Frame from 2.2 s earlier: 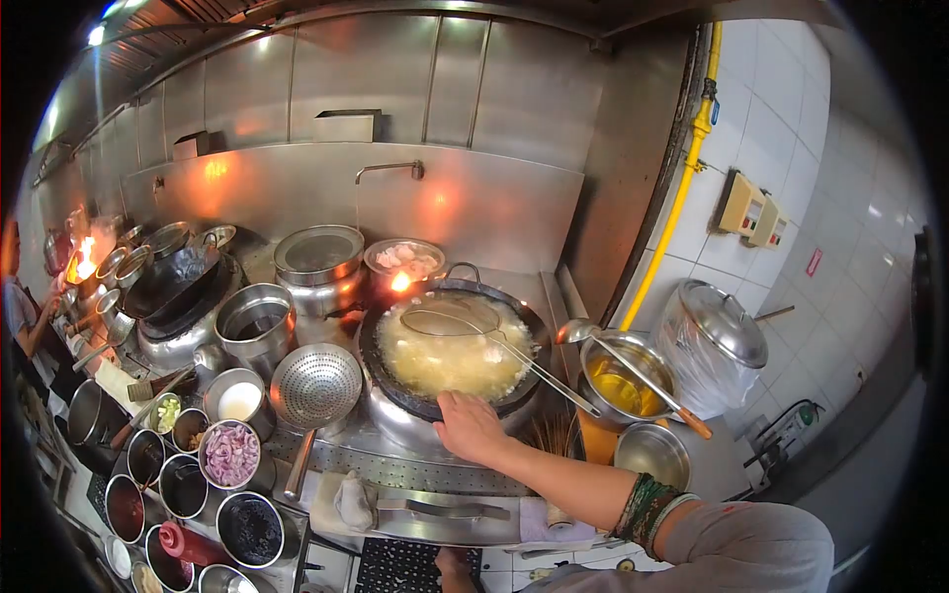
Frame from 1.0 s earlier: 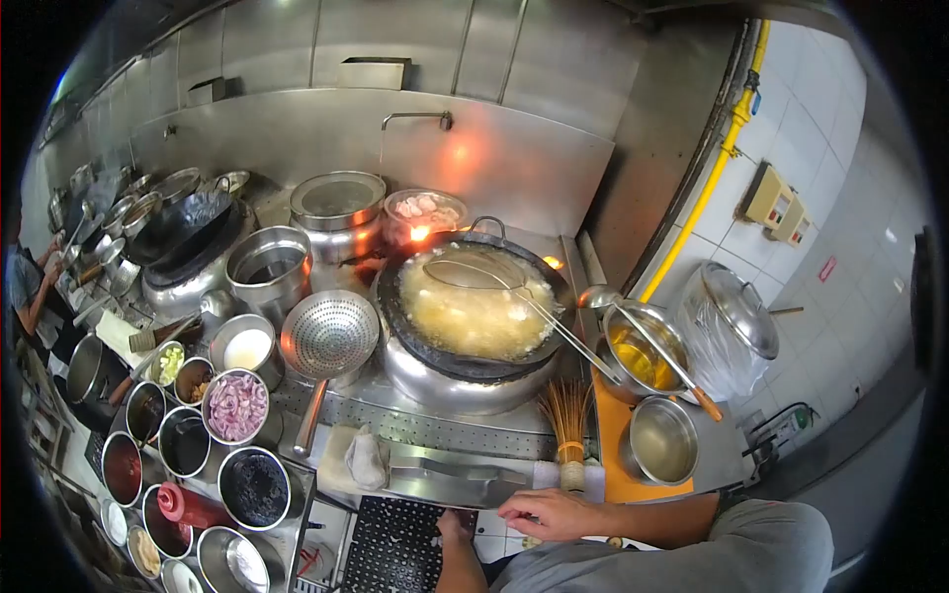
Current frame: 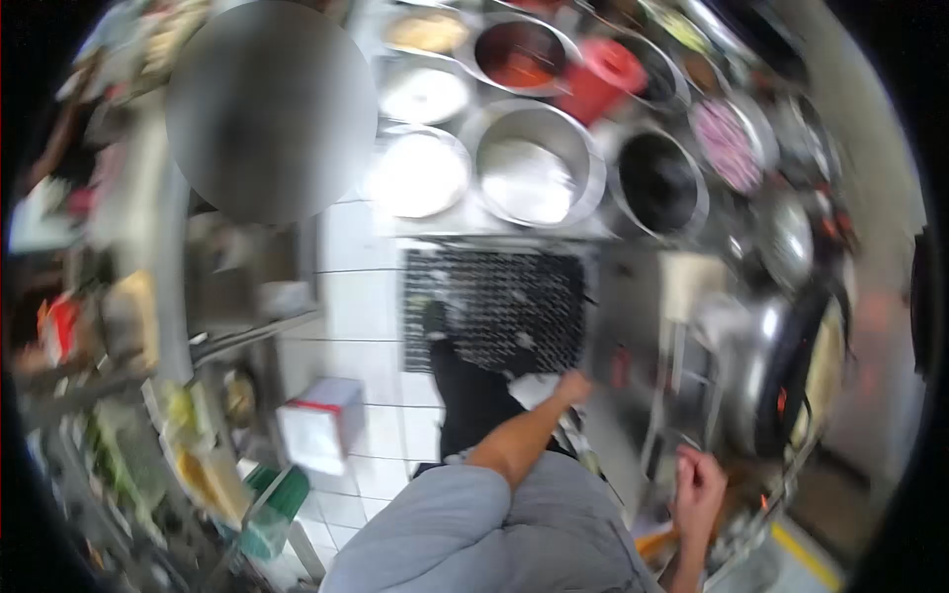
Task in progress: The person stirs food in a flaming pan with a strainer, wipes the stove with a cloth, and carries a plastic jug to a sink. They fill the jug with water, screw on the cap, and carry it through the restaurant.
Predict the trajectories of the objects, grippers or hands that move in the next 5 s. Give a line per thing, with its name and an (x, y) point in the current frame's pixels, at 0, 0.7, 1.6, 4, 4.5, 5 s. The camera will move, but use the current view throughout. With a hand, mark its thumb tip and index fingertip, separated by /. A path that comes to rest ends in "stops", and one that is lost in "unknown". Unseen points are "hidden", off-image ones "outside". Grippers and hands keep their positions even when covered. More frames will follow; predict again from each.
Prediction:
translucent white plastic jug: hidden hidden hidden hidden (221, 576) (196, 579)
red screw cap: hidden hidden hidden hidden (214, 573) (180, 569)
left hand: (582, 389)/(577, 389) (326, 423)/(328, 423) (195, 348)/(170, 335) unknown
right hand: (689, 462)/(688, 453) (418, 370)/(430, 361) (323, 321)/(324, 308) unknown

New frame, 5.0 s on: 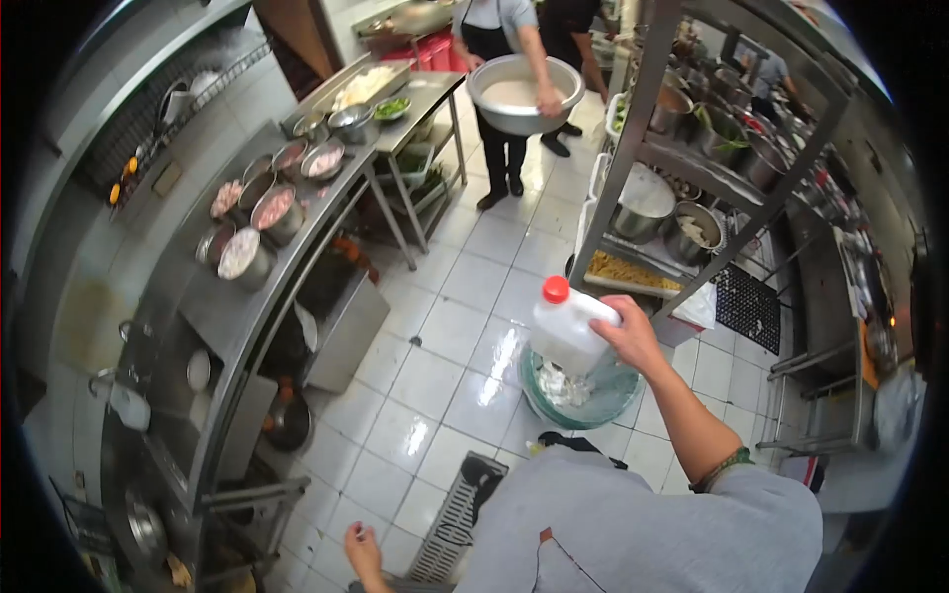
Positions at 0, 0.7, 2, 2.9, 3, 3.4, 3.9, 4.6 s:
translucent white plastic jug: (571, 332) (706, 363) (582, 375) (491, 247) (481, 212) (432, 125) (490, 78) (513, 53)
red screw cap: (556, 289) (696, 313) (538, 365) (458, 221) (452, 188) (409, 110) (481, 69) (500, 49)
left hand: (370, 529)/(359, 524) (646, 380)/(644, 342) (552, 341)/(544, 344) (441, 270)/(422, 241) (433, 249)/(416, 225) (412, 203)/(402, 194) (431, 105)/(426, 105) (453, 62)/(452, 67)
right hand: (594, 324)/(601, 307) (734, 342)/(728, 332) (640, 367)/(633, 338) (483, 228)/(494, 226) (473, 198)/(484, 196) (428, 115)/(435, 115) (497, 75)/(503, 73) (517, 54)/(520, 51)

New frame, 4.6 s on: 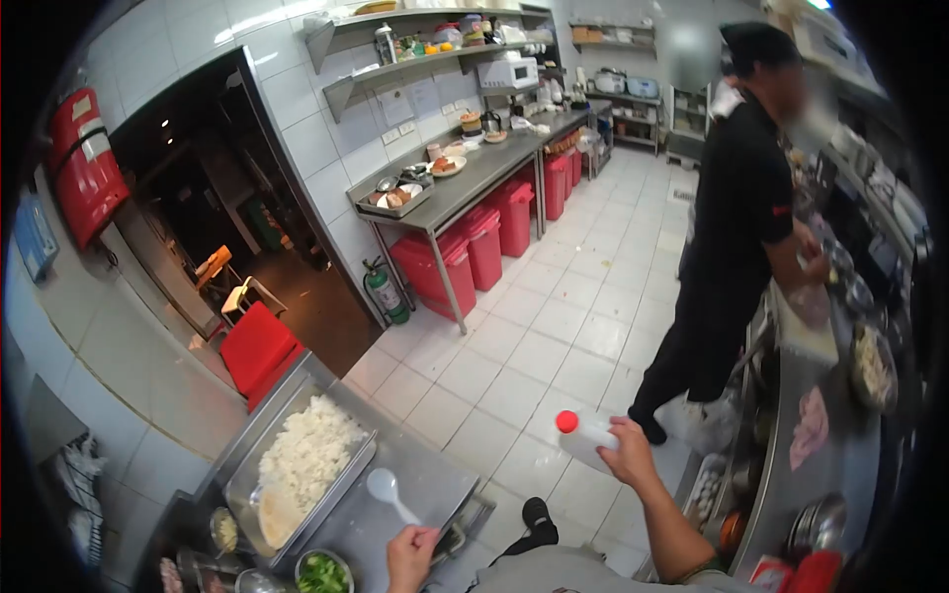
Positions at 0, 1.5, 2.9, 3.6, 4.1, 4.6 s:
translucent white plastic jug: (593, 442) (541, 331) (308, 274) (303, 246) (334, 222) (333, 178)
red screw cap: (566, 421) (526, 318) (298, 271) (301, 239) (340, 210) (332, 174)
left hand: (432, 530)/(432, 536) (376, 339)/(371, 341) (275, 256)/(275, 255) (265, 253)/(266, 251) (284, 208)/(286, 205) (301, 195)/(303, 194)
right hand: (602, 451)/(610, 434) (540, 331)/(547, 326) (309, 266)/(314, 264) (305, 240)/(309, 238) (336, 215)/(343, 213) (331, 178)/(334, 179)

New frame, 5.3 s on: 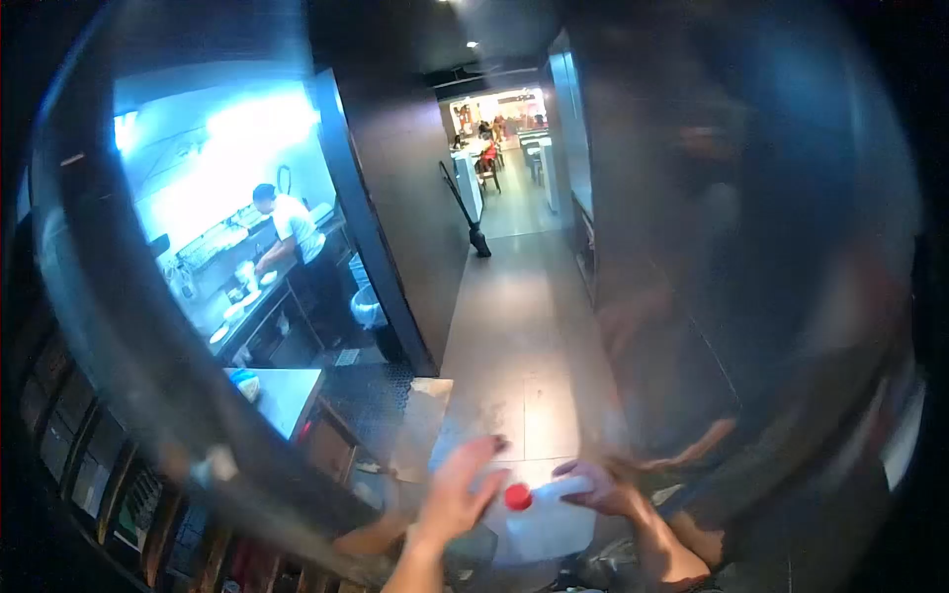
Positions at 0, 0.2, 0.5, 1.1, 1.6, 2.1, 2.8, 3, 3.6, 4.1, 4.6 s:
translucent white plastic jug: (546, 523) (595, 408) (631, 279) (580, 272) (511, 236) (543, 206) (533, 184) (541, 186) (536, 173) (540, 171) (546, 167)
red screw cap: (517, 497) (582, 377) (635, 243) (570, 265) (501, 237) (539, 202) (532, 180) (541, 182) (535, 169) (542, 169) (546, 166)
left hand: (502, 474)/(501, 448) (407, 411)/(400, 392) (312, 403)/(305, 396) (516, 263)/(518, 259) (491, 233)/(488, 233) (521, 208)/(523, 204) (505, 213)/(506, 216) (507, 207)/(508, 211) (497, 203)/(496, 207) (518, 168)/(519, 169) (539, 169)/(541, 170)
right hand: (561, 500)/(558, 476) (613, 390)/(613, 372) (654, 268)/(659, 260) (588, 269)/(590, 265) (519, 235)/(515, 234) (548, 203)/(550, 202) (538, 180)/(539, 179) (546, 183)/(548, 182) (539, 170)/(541, 170) (544, 170)/(546, 170) (547, 167)/(550, 167)

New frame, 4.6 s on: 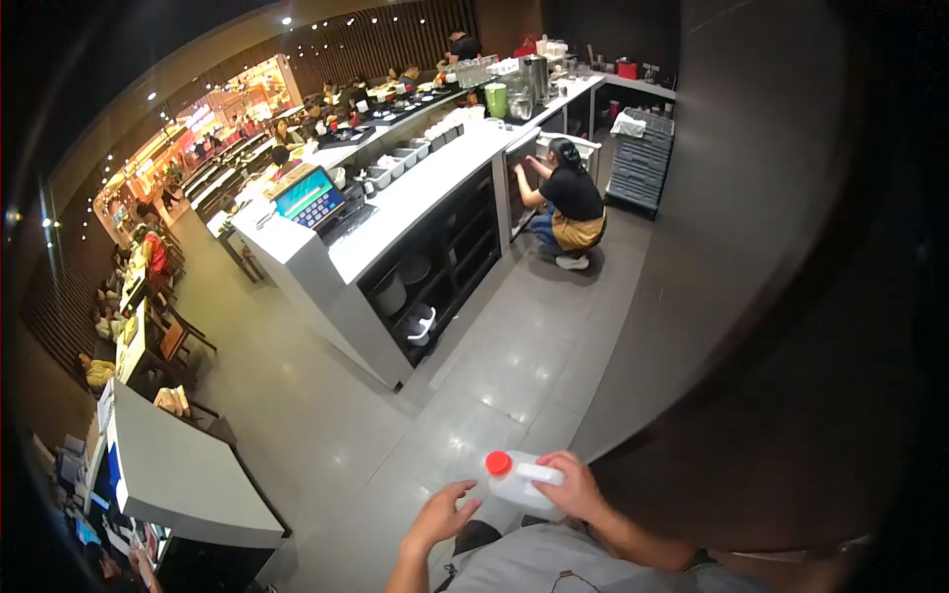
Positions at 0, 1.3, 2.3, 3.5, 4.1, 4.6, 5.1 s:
translucent white plastic jug: (528, 485) (603, 272) (657, 180) (627, 97) (598, 92) (608, 88) (610, 79)
red screw cap: (498, 464) (614, 259) (657, 181) (622, 100) (592, 91) (603, 89) (605, 81)
left hand: (480, 502)/(474, 483) (489, 323)/(485, 321) (616, 204)/(614, 206) (597, 134)/(593, 135) (592, 92)/(596, 92) (604, 88)/(602, 90) (605, 81)/(607, 80)
right hand: (538, 482)/(543, 468) (617, 278)/(624, 280) (663, 187)/(668, 188) (632, 102)/(634, 101) (601, 97)/(602, 95) (611, 91)/(612, 91) (613, 83)/(613, 82)

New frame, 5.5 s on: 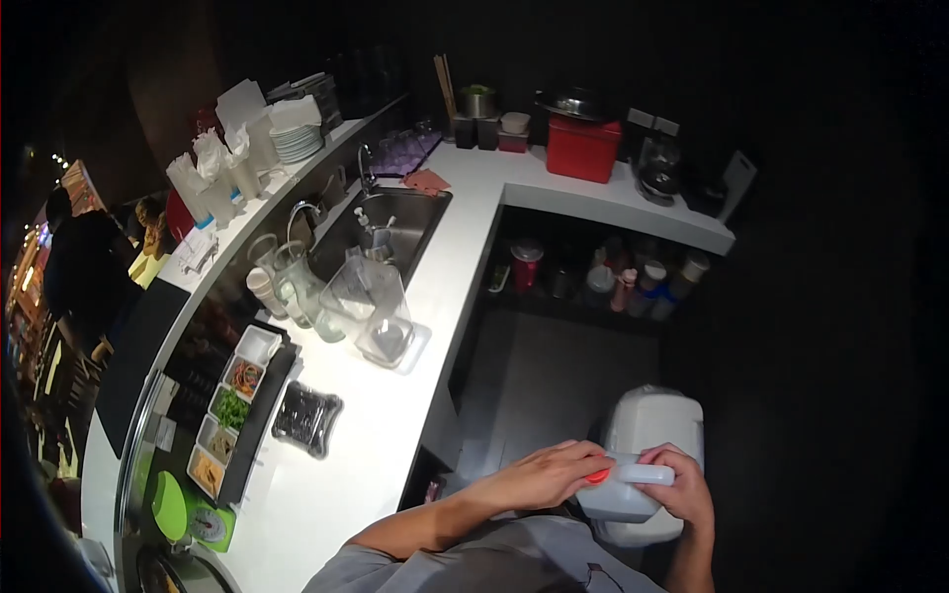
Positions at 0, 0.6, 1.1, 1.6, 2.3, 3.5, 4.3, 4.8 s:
translucent white plastic jug: (623, 489) (553, 219) (495, 178) (446, 149) (372, 249) (376, 236) (370, 251) (371, 249)
red screw cap: (596, 473) (528, 220) (340, 238) hidden hidden hidden hidden hidden
left hand: (593, 489)/(613, 456) (538, 225)/(532, 208) (344, 231)/(335, 236) (318, 264)/(312, 265) (456, 274)/(447, 284) (420, 240)/(412, 249) (392, 270)/(397, 275) (392, 268)/(394, 273)
right hand: (641, 487)/(648, 478) (564, 222)/(567, 215) (509, 174)/(510, 170) (456, 149)/(455, 146) (372, 254)/(367, 249) (410, 220)/(404, 215) (379, 255)/(377, 253) (423, 227)/(416, 222)

